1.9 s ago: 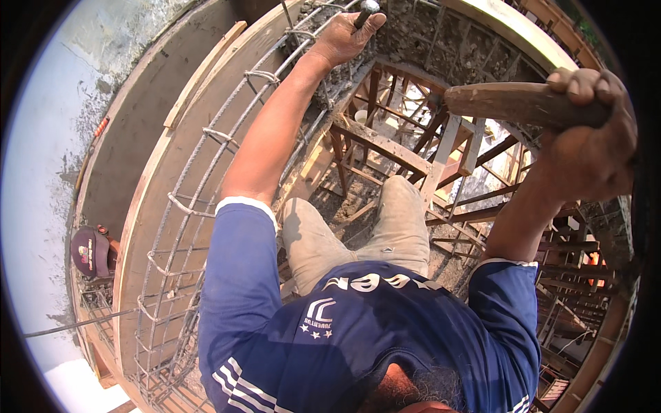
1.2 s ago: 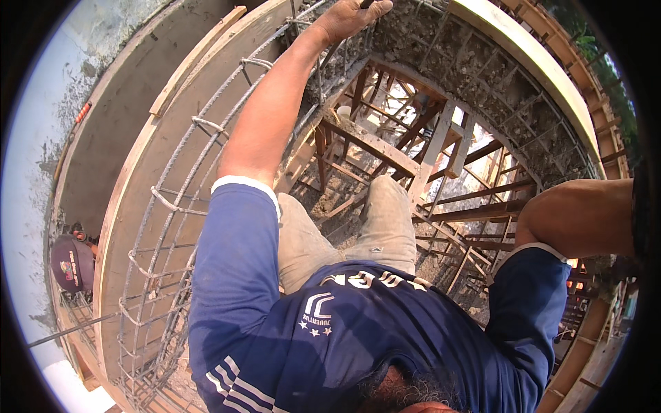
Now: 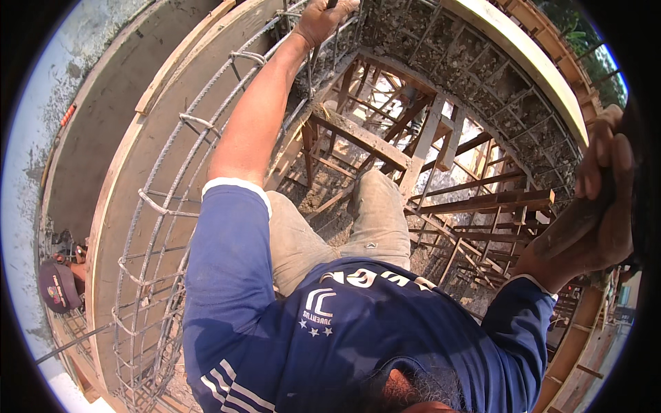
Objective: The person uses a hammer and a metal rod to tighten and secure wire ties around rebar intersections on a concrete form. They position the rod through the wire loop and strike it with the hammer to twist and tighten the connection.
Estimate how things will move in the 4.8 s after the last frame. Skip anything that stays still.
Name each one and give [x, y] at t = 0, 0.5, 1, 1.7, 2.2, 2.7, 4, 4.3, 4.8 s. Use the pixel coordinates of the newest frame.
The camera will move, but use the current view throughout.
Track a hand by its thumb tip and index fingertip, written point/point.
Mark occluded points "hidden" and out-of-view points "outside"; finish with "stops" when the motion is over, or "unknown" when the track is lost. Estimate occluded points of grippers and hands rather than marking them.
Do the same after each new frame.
wooden-handled hammer: [589, 206] [435, 73] hidden hidden [591, 153] [414, 78] [386, 229] [388, 225] [393, 225]
long metal rod: [315, 43] [323, 43] [329, 41] [342, 43] [323, 40] [311, 34] [382, 23] [391, 63] [390, 65]
left hand: [353, 4]/[349, 16] [351, 17]/[349, 28] outside/[356, 12] [376, 5]/[372, 20] [347, 2]/[352, 11] [320, 9]/outside [410, 0]/[393, 7] [439, 64]/[411, 73] [440, 64]/[412, 71]

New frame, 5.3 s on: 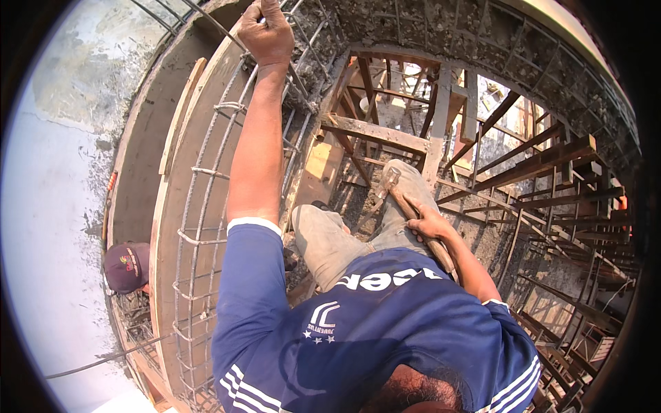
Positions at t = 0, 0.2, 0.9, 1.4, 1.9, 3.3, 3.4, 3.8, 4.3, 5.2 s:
wooden-handled hammer: [418, 219] [435, 202] [416, 91] [540, 17] [451, 180] [421, 210] [421, 209] [447, 204] [584, 238] [502, 183]
long metal rod: [286, 62] [311, 62] [311, 65] [311, 62] [296, 53] [314, 86] [316, 90] [346, 122] [376, 112] [379, 103]
left hand: outside/[277, 12] [346, 5]/[331, 30] [347, 28]/[336, 41] [342, 26]/[335, 40] outside/[291, 0] [349, 61]/[338, 81] [353, 68]/[341, 86] [406, 137]/[384, 141] [440, 128]/[430, 127] [450, 117]/[440, 115]
right hand: [409, 226]/[405, 196] [432, 216]/[431, 178] [405, 106]/[401, 48] [439, 48]/outside [449, 195]/[450, 152] [421, 223]/[420, 188] [421, 223]/[421, 189] [441, 217]/[447, 191] [598, 240]/[605, 232] [499, 181]/[500, 186]

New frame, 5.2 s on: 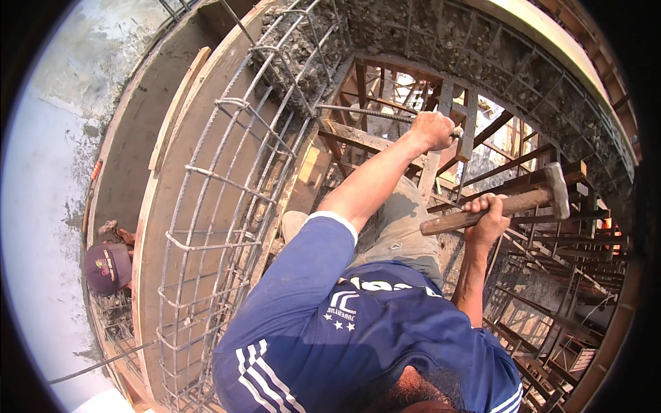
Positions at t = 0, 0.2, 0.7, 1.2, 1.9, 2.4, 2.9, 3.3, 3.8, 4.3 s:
wooden-handled hammer: [501, 206] [459, 200] [485, 250] [416, 235] [416, 232] [415, 230] stops
long metal rod: [386, 116] [377, 118] [355, 139] [303, 141] [319, 101] [353, 132] [285, 58] [344, 125] [341, 126] [280, 88]
left hand: [454, 137]/[445, 134] [438, 140]/[431, 137] [402, 168]/[381, 173] [281, 151]/[292, 170] [333, 81]/[328, 100] [397, 160]/[379, 164] [242, 18]/[261, 41] [380, 134]/[360, 144] [378, 149]/[357, 152] [241, 69]/[261, 90]
right hand: [499, 204]/[499, 209] [449, 205]/[452, 207] [474, 251]/[477, 252] [414, 246]/[415, 245] [413, 244]/[415, 243] stops

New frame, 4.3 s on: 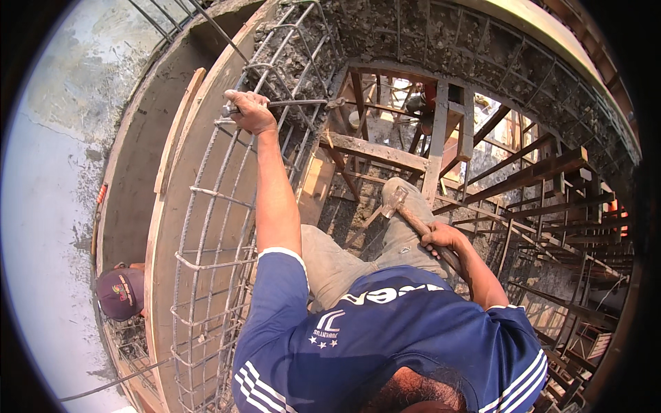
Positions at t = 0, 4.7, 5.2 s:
wooden-handled hammer: [423, 229] hidden [551, 152]
long metal rod: [277, 104] [314, 81] [294, 86]
left hand: [237, 88]/[258, 108] [335, 32]/[341, 51] [308, 51]/[307, 67]

